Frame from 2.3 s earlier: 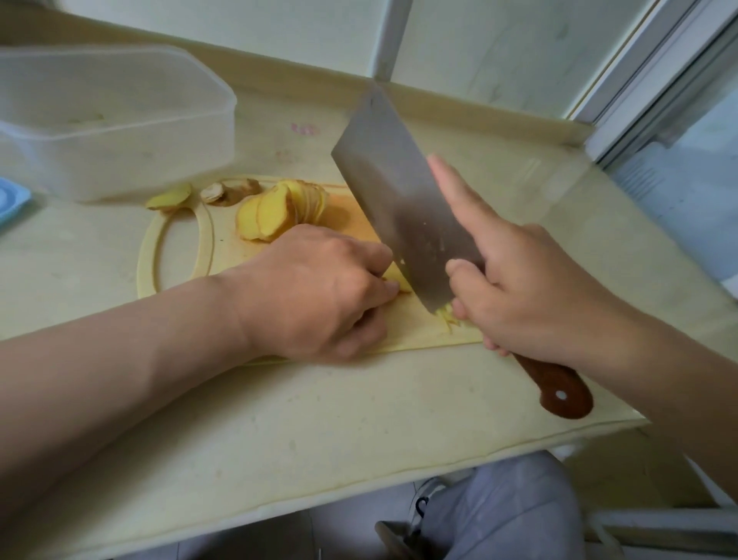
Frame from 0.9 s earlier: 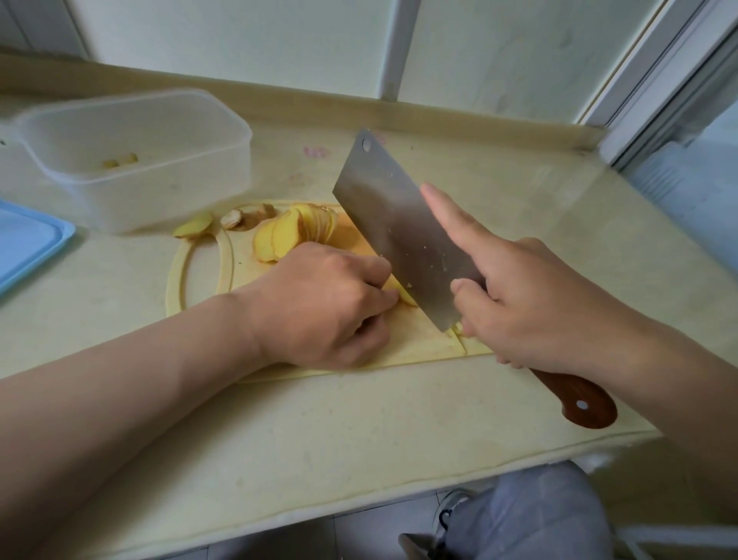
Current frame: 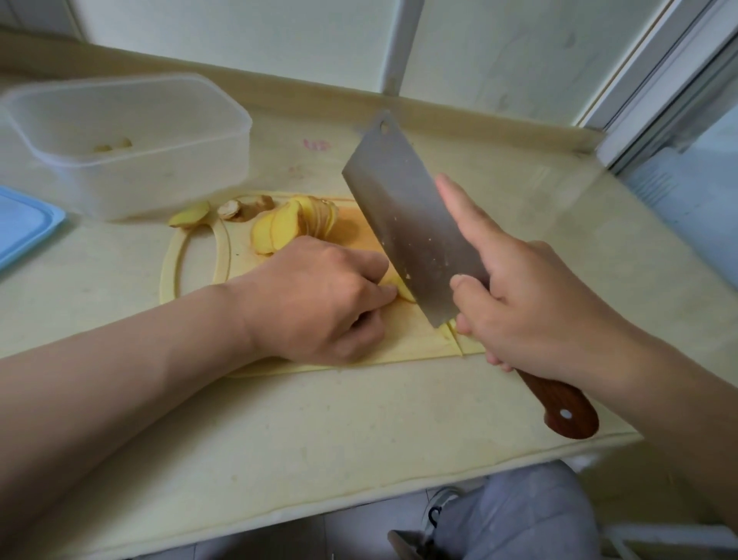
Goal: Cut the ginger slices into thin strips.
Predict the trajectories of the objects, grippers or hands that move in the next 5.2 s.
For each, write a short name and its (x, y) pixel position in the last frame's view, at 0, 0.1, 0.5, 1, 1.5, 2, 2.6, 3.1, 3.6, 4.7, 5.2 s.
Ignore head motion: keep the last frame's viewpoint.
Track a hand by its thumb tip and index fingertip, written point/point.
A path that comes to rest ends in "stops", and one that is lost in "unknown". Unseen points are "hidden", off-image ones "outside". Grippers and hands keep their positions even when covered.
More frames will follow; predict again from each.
cleaver with wooden handle: (434, 247) (434, 247) (435, 249) (424, 249) (419, 255) (468, 233) (488, 232) (470, 247) (490, 266) (501, 244) (470, 257)
ginger slices, first batch: (402, 289) (403, 289) (404, 289) (401, 293) (403, 295) (430, 297) (430, 297) (430, 297) (430, 297) (476, 295) (481, 311)
left hand: (383, 309)/(370, 307) (384, 308)/(368, 306) (385, 306)/(370, 307) (375, 313)/(370, 307) (380, 313)/(380, 304) (381, 304)/(367, 307) (384, 218)/(404, 219) (412, 205)/(457, 244) (387, 194)/(373, 214) (337, 252)/(365, 231) (332, 251)/(354, 240)
right hand: (457, 270)/(430, 160) (457, 270)/(431, 156) (458, 272)/(433, 160) (448, 268)/(400, 166) (447, 274)/(398, 173) (479, 251)/(452, 159) (492, 241)/(499, 171) (485, 246)/(486, 182) (504, 271)/(498, 192) (520, 240)/(480, 159) (497, 249)/(459, 168)

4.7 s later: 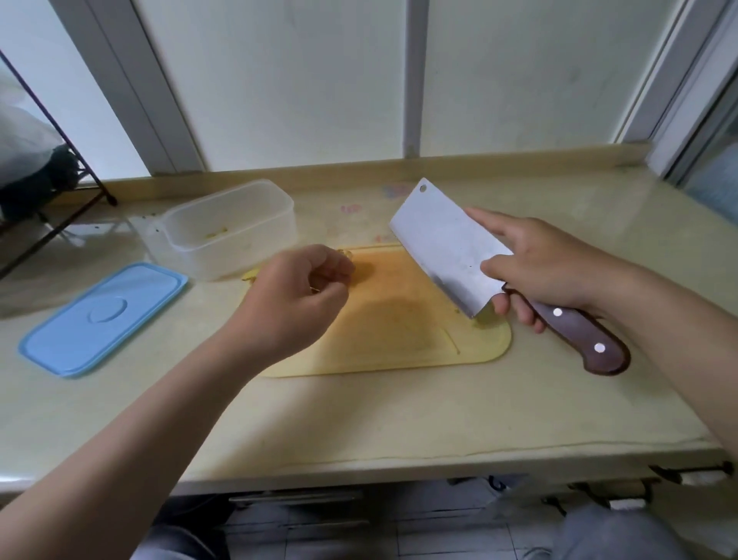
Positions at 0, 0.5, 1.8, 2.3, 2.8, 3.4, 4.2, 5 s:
cleaver with wooden handle: (479, 268) (456, 282) (447, 242) (450, 242) (443, 260) (433, 267) (448, 286) (435, 277)
ginger slices, first batch: (466, 314) (474, 328) (467, 300) (467, 300) hidden hidden hidden hidden
ginger slices, second batch: hidden hidden (338, 253) (385, 305) (390, 308) (394, 308) (405, 307) (405, 303)
left hand: (332, 286)/(353, 269) (329, 286)/(344, 277) (360, 271)/(354, 236) (403, 328)/(389, 288) (396, 316)/(381, 305) (383, 320)/(377, 316) (400, 315)/(392, 321) (389, 329)/(400, 314)
right hand: (494, 263)/(448, 203) (478, 273)/(437, 212) (461, 247)/(452, 184) (464, 249)/(455, 186) (457, 267)/(437, 200) (454, 273)/(426, 208) (456, 284)/(415, 214) (456, 294)/(413, 208)

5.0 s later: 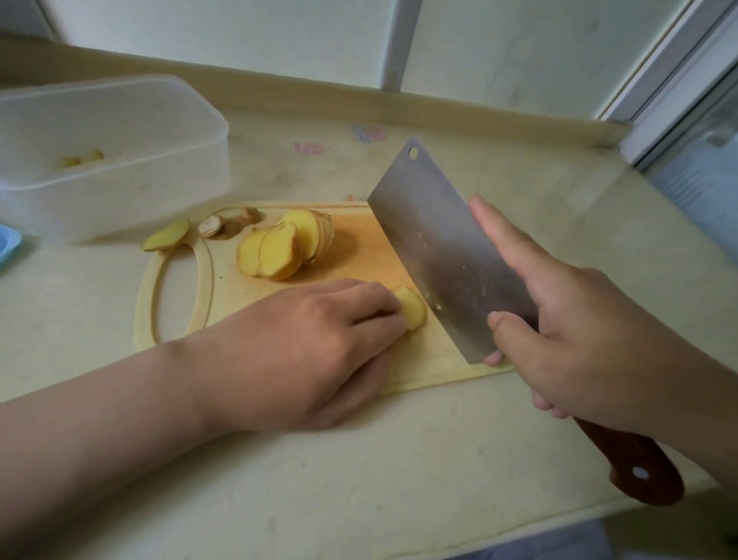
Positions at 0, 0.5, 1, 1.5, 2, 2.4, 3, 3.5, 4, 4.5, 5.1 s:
cleaver with wooden handle: (473, 283) (457, 283) (428, 243) (435, 270) (443, 253) (416, 253) (425, 269) (441, 263) (424, 251) (419, 266) (425, 276)
left hand: (389, 348)/(396, 319) (376, 358)/(390, 318) stops
right hand: (488, 304)/(463, 173) (478, 314)/(431, 194) (447, 267)/(405, 148) (460, 288)/(408, 175) (471, 294)/(448, 163) (442, 274)/(390, 162) (458, 288)/(403, 175) (468, 302)/(444, 168) (448, 280)/(409, 157) (444, 280)/(387, 168) (456, 299)/(402, 181)

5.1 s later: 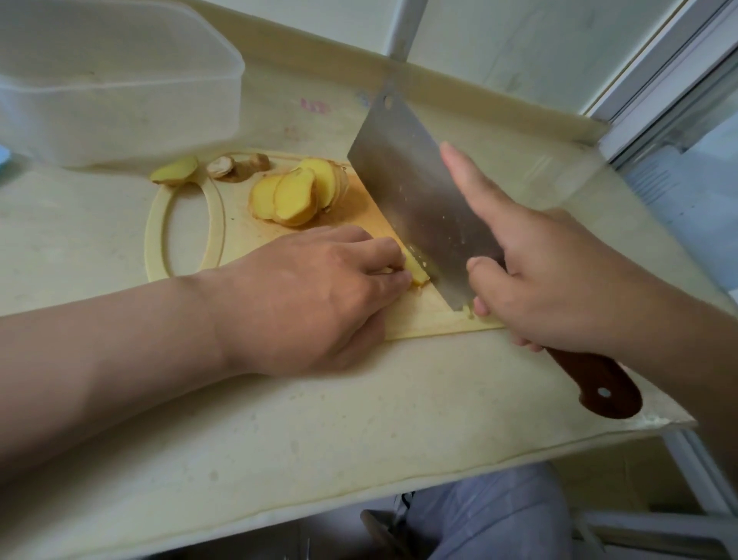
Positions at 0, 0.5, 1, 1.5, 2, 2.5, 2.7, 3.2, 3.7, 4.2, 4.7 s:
cleaver with wooden handle: (444, 226) (471, 229) (421, 208) (440, 219) (447, 200) (432, 224) (429, 208) (435, 227) (456, 224) (439, 230) (441, 205)
right hand: (469, 252)/(435, 127) (489, 264)/(482, 131) (455, 235)/(410, 114) (469, 255)/(455, 120) (463, 241)/(467, 100) (456, 243)/(409, 121) (452, 238)/(421, 106) (456, 251)/(411, 130) (475, 262)/(471, 124) (465, 252)/(427, 129) (463, 247)/(463, 105)

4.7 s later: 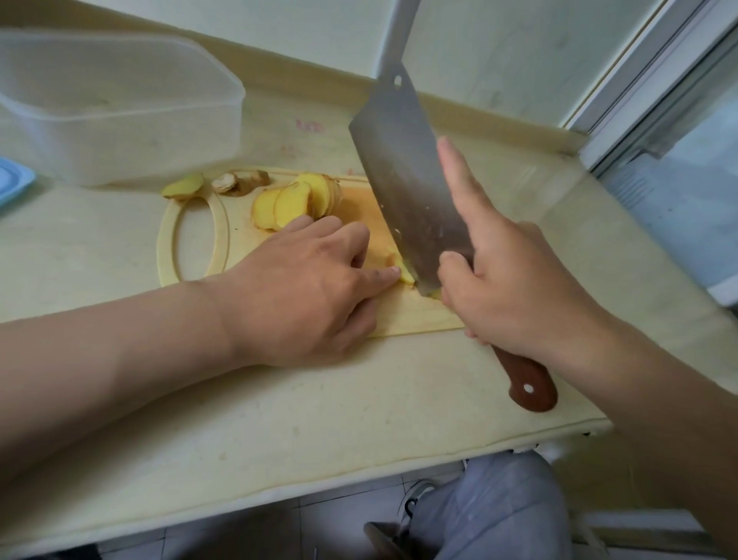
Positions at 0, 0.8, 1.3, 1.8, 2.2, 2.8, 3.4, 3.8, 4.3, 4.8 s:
cleaver with wooden handle: (424, 210) (409, 202) (418, 228) (428, 222) (433, 227) (417, 234) (428, 247) (448, 207) (460, 240) (474, 234)
ginger slices, second batch: (402, 270) (405, 276) (401, 277) (401, 273) (399, 273) (398, 274) (397, 273) (409, 268) (408, 273) (468, 288)
left hand: (381, 298)/(391, 267) (380, 299)/(392, 265) (380, 296)/(386, 266) (379, 295)/(384, 267) (380, 295)/(384, 269) (380, 295)/(381, 274) (379, 297)/(382, 270) (378, 292)/(370, 278) (373, 278)/(342, 289) (362, 250)/(333, 261)
right hand: (447, 249)/(439, 123) (432, 233)/(402, 116) (447, 255)/(410, 142) (447, 254)/(429, 129) (460, 269)/(438, 142) (443, 258)/(402, 146) (441, 260)/(400, 145) (461, 228)/(438, 124) (472, 262)/(453, 157) (488, 248)/(464, 159)

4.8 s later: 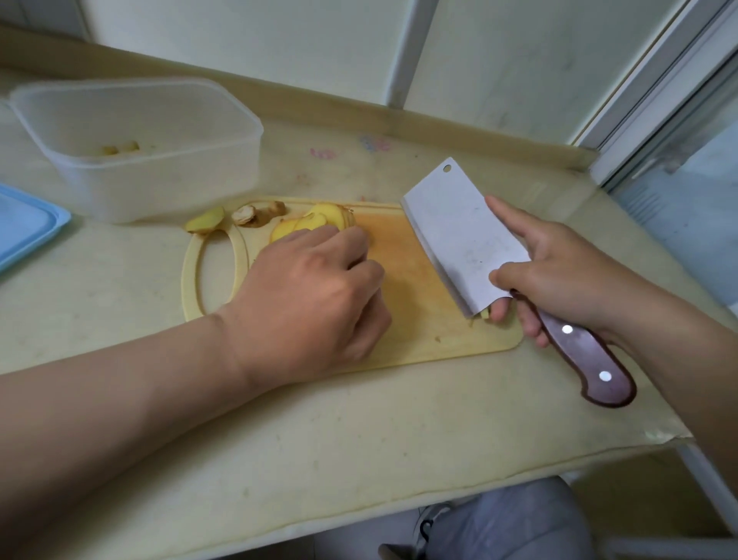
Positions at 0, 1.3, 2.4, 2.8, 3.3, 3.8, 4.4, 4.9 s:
cleaver with wooden handle: (487, 260) (472, 217) (469, 213) (471, 214) (468, 251) (478, 276) (474, 270) (457, 239)
ginger slices, second batch: (482, 314) (470, 272) (470, 272) (470, 272) (470, 272) hidden hidden hidden
ginger slices, third batch: hidden (337, 228) (384, 198) (406, 286) (405, 288) (426, 304) stops
left hand: (377, 281)/(349, 291) (364, 241)/(360, 196) (397, 217)/(394, 180) (391, 276)/(395, 264) (391, 309)/(383, 315) (415, 319)/(395, 329) (418, 330)/(407, 321) (418, 328)/(406, 319)
right hand: (501, 274)/(475, 187) (472, 235)/(475, 153) (468, 234)/(477, 144) (471, 239)/(480, 147) (480, 265)/(453, 177) (489, 285)/(452, 181) (492, 293)/(463, 183) (469, 268)/(457, 156)

